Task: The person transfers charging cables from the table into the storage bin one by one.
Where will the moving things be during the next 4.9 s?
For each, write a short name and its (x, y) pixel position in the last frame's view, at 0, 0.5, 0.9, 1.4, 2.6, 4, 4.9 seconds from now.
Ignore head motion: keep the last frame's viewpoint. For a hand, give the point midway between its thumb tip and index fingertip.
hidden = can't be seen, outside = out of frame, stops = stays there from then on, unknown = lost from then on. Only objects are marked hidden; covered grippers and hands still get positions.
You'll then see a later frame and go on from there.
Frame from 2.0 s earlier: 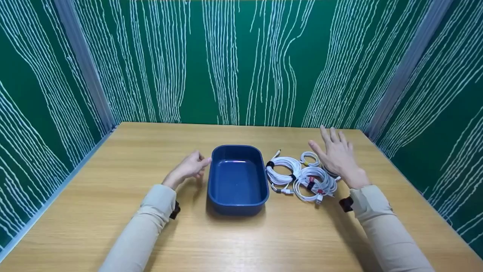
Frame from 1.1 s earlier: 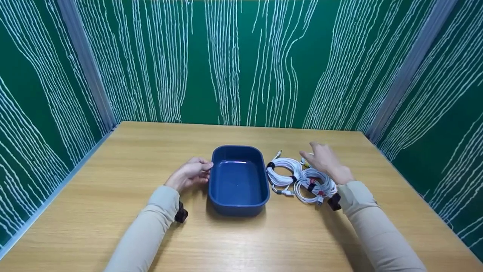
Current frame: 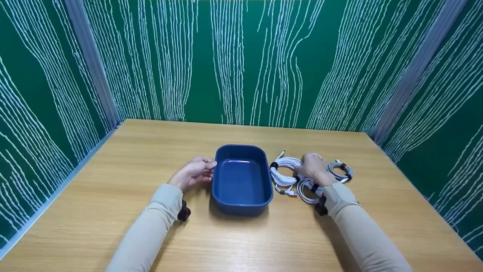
large white coiled cable with two black straps: (287, 171) (288, 169) (290, 169) (296, 167) (295, 158) (275, 159) (258, 163)
right hand: (308, 166) (308, 162) (310, 164) (315, 161) (315, 152) (293, 151) (277, 153)

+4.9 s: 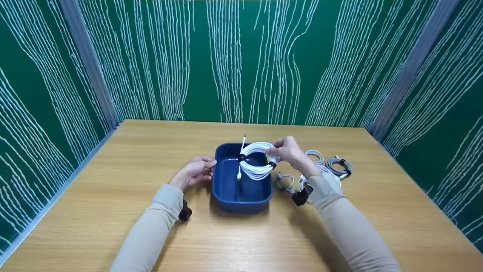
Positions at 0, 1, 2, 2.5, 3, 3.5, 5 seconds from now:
large white coiled cable with two black straps: (257, 160) (247, 164) (241, 171) (242, 178) stops
right hand: (276, 150) (264, 154) (258, 157) (278, 146) (297, 169) (298, 174) (299, 167)

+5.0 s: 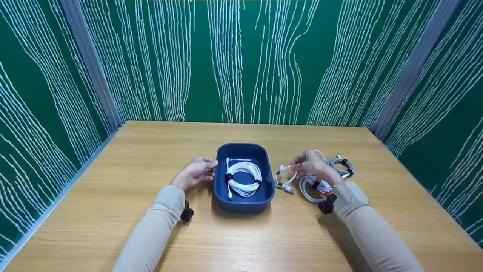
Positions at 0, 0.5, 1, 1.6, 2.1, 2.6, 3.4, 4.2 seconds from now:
short white looped cable with gray tie: (286, 178) (286, 171) (282, 165) (277, 161) (267, 161) (258, 164) (246, 176) (246, 176)
right hand: (301, 167) (302, 162) (298, 155) (292, 149) (282, 149) (273, 153) (289, 148) (323, 173)

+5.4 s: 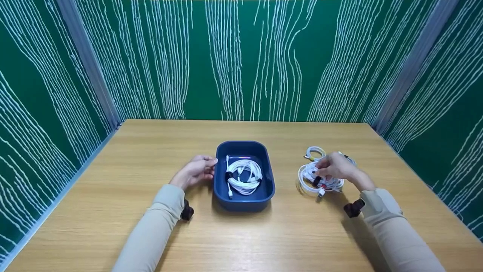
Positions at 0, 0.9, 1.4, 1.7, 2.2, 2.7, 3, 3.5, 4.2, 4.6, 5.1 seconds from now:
white coiled cable with red tie: (312, 179) (300, 167) (291, 163) (285, 160) (276, 157) (266, 155) (259, 155) (253, 159) (247, 162) (245, 165) (244, 166)
right hand: (325, 171) (313, 161) (306, 157) (301, 154) (291, 152) (281, 149) (275, 149) (268, 152) (262, 155) (259, 156) (258, 159)

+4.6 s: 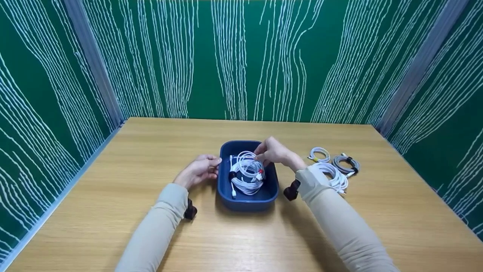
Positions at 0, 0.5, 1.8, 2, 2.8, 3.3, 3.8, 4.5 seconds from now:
right hand: (263, 157) (262, 160) (285, 146) (291, 146) (316, 152) (333, 161) (337, 169) (341, 172)

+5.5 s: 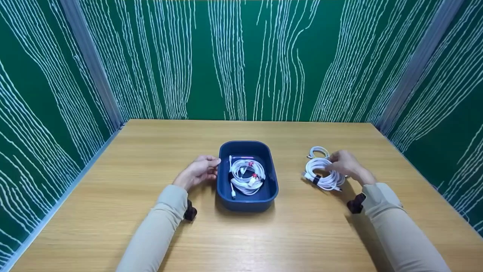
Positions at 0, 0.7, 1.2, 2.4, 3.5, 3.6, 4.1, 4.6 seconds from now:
thick white coiled cable with one black strap: (325, 174) (318, 170) (312, 166) (292, 156) (271, 151) (269, 151) (259, 155) (252, 158)
right hand: (336, 166) (330, 163) (324, 159) (305, 149) (285, 143) (283, 143) (272, 146) (264, 147)

